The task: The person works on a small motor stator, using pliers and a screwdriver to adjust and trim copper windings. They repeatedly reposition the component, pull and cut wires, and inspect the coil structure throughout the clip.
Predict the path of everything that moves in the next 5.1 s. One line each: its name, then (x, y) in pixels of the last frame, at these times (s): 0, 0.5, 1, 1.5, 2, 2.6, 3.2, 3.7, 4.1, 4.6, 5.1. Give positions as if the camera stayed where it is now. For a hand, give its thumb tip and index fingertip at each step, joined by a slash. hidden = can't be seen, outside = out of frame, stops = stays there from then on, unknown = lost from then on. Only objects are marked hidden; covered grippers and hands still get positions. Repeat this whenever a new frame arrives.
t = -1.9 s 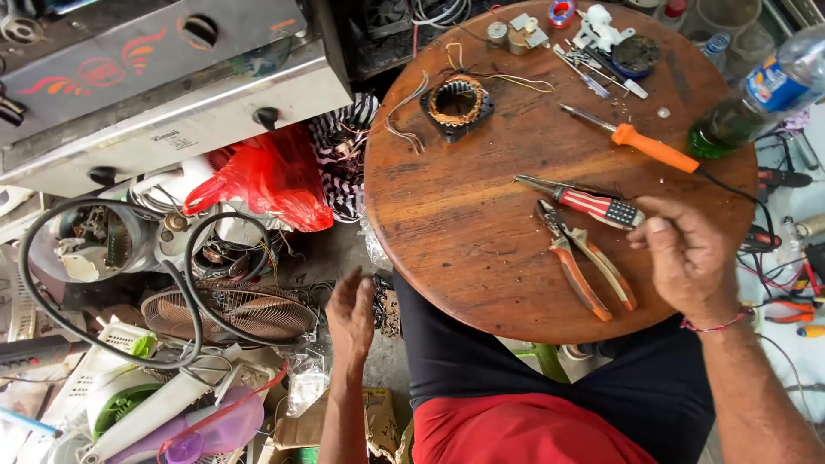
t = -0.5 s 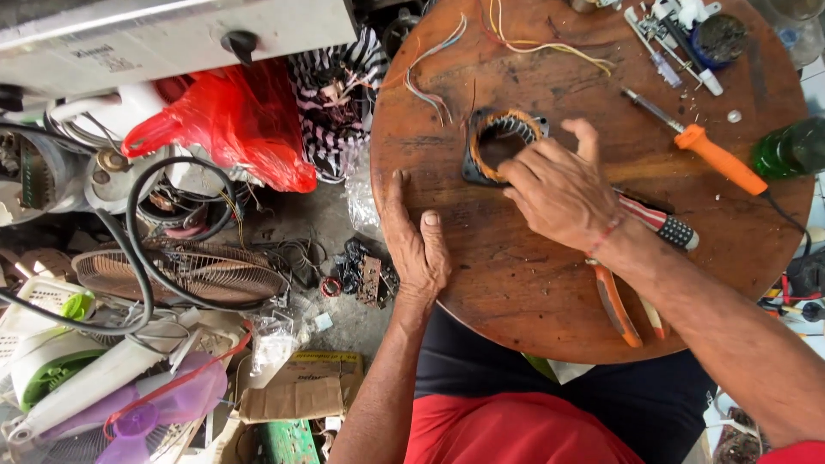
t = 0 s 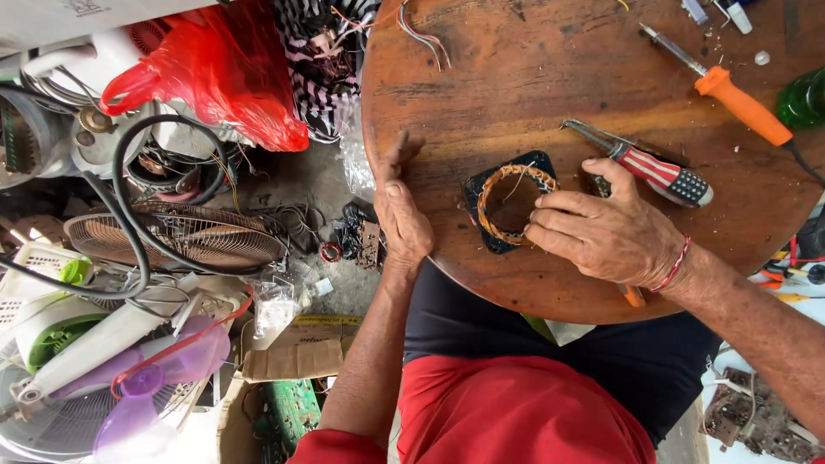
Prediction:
left hand: (383, 187)/(404, 122) (440, 236)/(452, 190) (451, 227)/(460, 194) (442, 230)/(454, 197) (473, 242)/(464, 218) (497, 255)/(493, 239) (501, 242)/(503, 229) (500, 250)/(503, 232) (466, 249)/(443, 214) (452, 270)/(432, 236) (445, 282)/(439, 255)
right hand: (545, 228)/(527, 226) (552, 208)/(536, 219) (568, 188)/(545, 186) (499, 195)/(501, 182) (491, 193)/(488, 181) (552, 219)/(548, 201) (550, 222)/(544, 203) (550, 221)/(545, 202) (585, 218)/(582, 191) (543, 248)/(534, 201) (540, 252)/(537, 210)

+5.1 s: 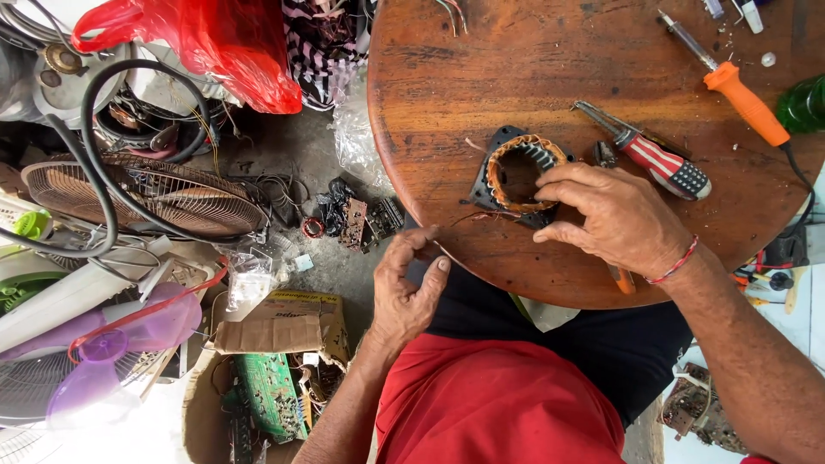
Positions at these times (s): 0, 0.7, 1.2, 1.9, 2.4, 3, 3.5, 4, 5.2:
black motor stator with copper windings: (521, 177) (591, 198) (665, 265) (637, 249) (634, 255) (640, 257) (616, 252) (627, 258) (613, 259)
left hand: (442, 259)/(438, 232) (518, 286)/(538, 112) (478, 210)/(700, 144) (474, 245)/(651, 131) (495, 277)/(640, 139) (500, 263)/(647, 149) (486, 264)/(615, 149) (499, 225)/(628, 146) (537, 348)/(604, 169)
right hand: (538, 236)/(539, 194) (567, 288)/(608, 239) (733, 321)/(730, 311) (623, 293)/(639, 295) (624, 295)/(652, 293) (639, 293)/(656, 281) (656, 288)/(650, 284) (644, 290)/(639, 301) (647, 284)/(657, 275)

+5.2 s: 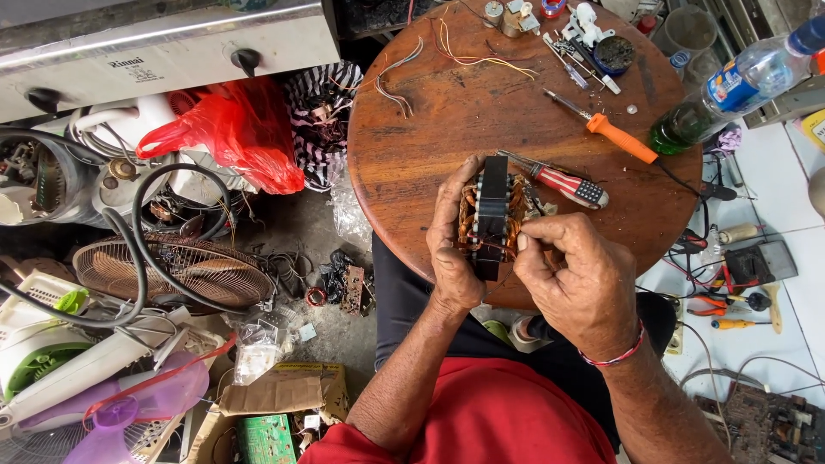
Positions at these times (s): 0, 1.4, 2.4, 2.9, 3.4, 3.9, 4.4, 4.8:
black motor stator with copper windings: (492, 217) (510, 224) (507, 229) (511, 232) (518, 233) (515, 233) (513, 232) (508, 232)
left hand: (435, 261)/(474, 162) (425, 214)/(500, 165) (432, 209)/(501, 167) (439, 210)/(512, 170) (440, 194)/(516, 168) (433, 198)/(514, 172) (425, 205)/(512, 172) (421, 215)/(503, 170)
right hand: (527, 237)/(529, 228) (525, 238)/(525, 241) (529, 227)/(531, 241) (535, 232)/(534, 242) (538, 242)/(543, 241) (521, 242)/(523, 247) (533, 239)/(528, 239) (529, 238)/(529, 222)

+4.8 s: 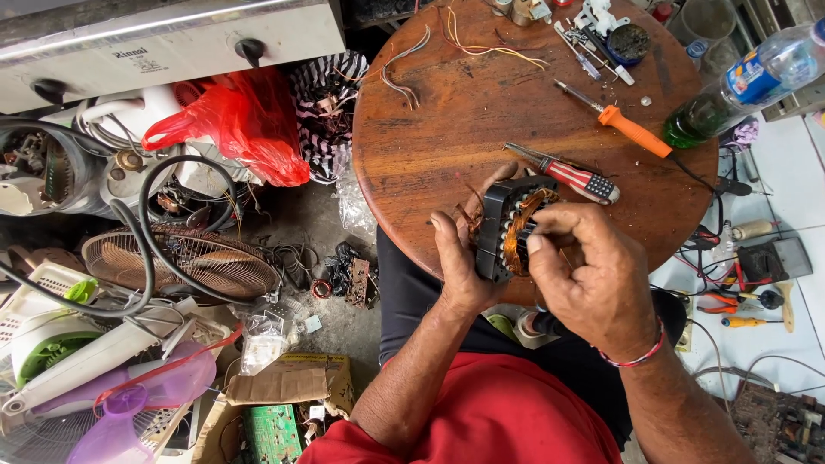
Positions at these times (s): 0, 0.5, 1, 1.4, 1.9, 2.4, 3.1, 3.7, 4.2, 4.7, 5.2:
left hand: (424, 209)/(509, 163) (430, 203)/(520, 165) (429, 206)/(522, 162) (429, 186)/(520, 163) (435, 210)/(513, 162) (434, 202)/(511, 166) (441, 207)/(522, 174) (446, 205)/(523, 179) (444, 200)/(526, 178) (452, 206)/(520, 173) (450, 206)/(518, 172)
right hand: (535, 233)/(535, 217) (530, 234)/(534, 226) (522, 221)/(526, 221) (537, 220)/(534, 218) (536, 233)/(533, 231) (537, 234)/(536, 229) (533, 223)/(539, 224) (533, 225)/(529, 222) (540, 217)/(536, 210) (541, 220)/(537, 219) (549, 227)/(549, 220)

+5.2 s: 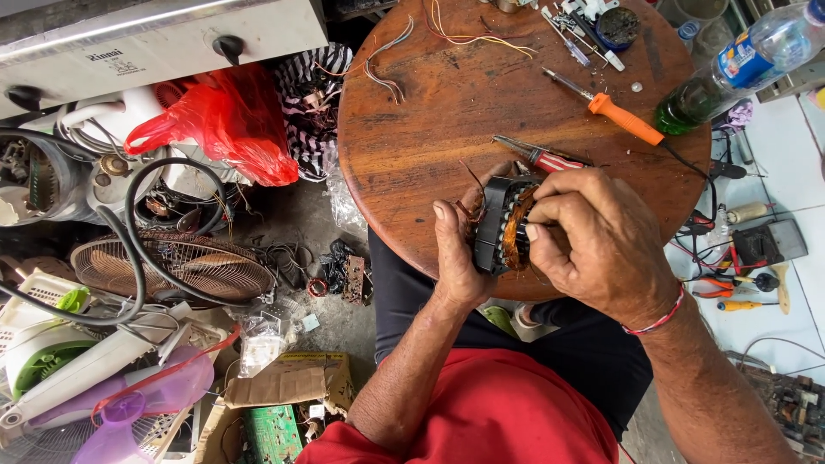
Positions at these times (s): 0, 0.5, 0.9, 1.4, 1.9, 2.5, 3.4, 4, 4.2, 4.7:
black motor stator with copper windings: (508, 224) (456, 201) (467, 202) (452, 201) (460, 196) (452, 193) (457, 195) (448, 187) (443, 182) (452, 181)
screwdriver with American flag handle: (556, 161) (556, 161) (556, 161) (540, 161) stops
left hand: (437, 205)/(506, 166) (389, 196)/(358, 164) (413, 188)/(438, 171) (397, 191)/(434, 181) (399, 191)/(451, 168) (398, 196)/(448, 173) (407, 190)/(452, 174) (404, 189)/(422, 161) (410, 186)/(417, 159) (393, 208)/(378, 198)
right hand: (537, 224)/(537, 217) (612, 227)/(621, 218) (586, 200)/(608, 163) (560, 186)/(569, 162) (650, 30)/(662, 0) (671, 48)/(675, 41) (517, 210)/(512, 198) (447, 235)/(467, 201) (447, 229)/(467, 201) (462, 232)/(465, 200)

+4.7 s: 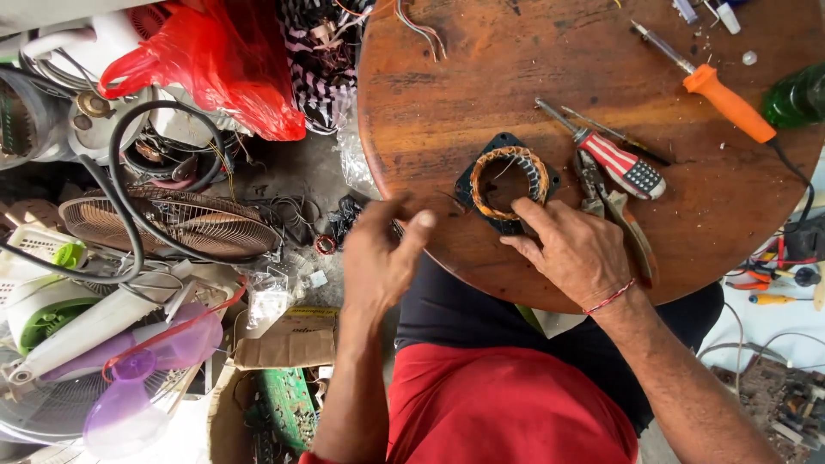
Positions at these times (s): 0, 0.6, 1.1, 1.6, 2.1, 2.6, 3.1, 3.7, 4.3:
flat metal blade: hidden hidden (628, 273) (584, 241) (548, 210) (545, 202) stops
left hand: (435, 219)/(413, 194) (404, 260)/(392, 223) (399, 258)/(393, 231) (472, 241)/(456, 230) (487, 216)/(464, 203) (484, 215)/(470, 204) (483, 212)/(470, 205) (482, 212)/(468, 205) (479, 204)/(466, 203)
right hand: (509, 239)/(516, 201) (561, 278)/(576, 222) (648, 250)/(591, 236) (555, 245)/(559, 227) (523, 204)/(526, 192) (529, 200)/(534, 180) (516, 199)/(524, 189) stops

